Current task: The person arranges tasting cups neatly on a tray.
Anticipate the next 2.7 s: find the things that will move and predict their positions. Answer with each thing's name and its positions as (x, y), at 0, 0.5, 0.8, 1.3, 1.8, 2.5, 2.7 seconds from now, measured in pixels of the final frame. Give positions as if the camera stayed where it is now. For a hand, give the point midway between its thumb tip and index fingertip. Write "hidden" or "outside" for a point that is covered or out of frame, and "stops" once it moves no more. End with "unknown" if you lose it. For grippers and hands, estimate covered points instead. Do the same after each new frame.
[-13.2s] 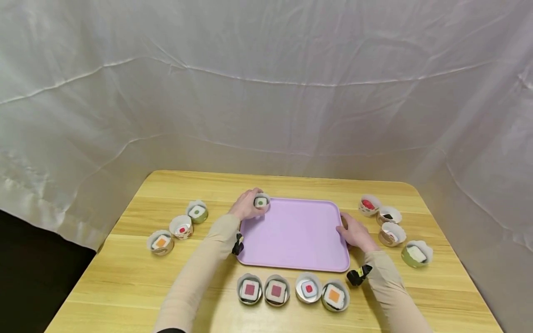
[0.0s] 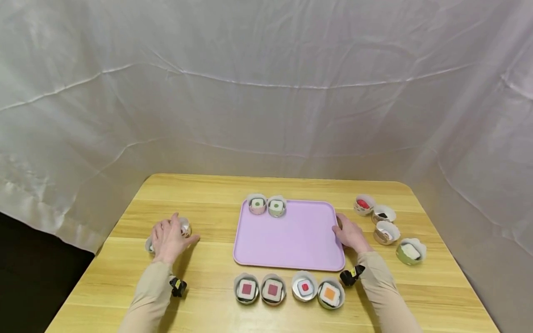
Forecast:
white cup with red-centered sushi: (183, 228) (181, 228) (181, 228) (181, 226) (186, 223) (199, 218) (204, 219)
left hand: (189, 225) (185, 226) (185, 226) (184, 224) (188, 220) (205, 216) (211, 216)

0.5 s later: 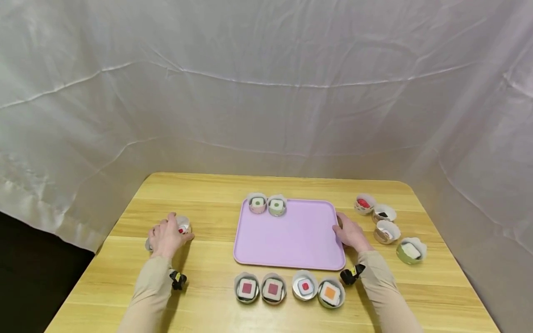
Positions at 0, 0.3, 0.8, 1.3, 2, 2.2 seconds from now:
white cup with red-centered sushi: (182, 228) (182, 228) (181, 225) (186, 222) (199, 217) (205, 218)
left hand: (186, 225) (185, 225) (184, 223) (189, 219) (205, 215) (211, 216)

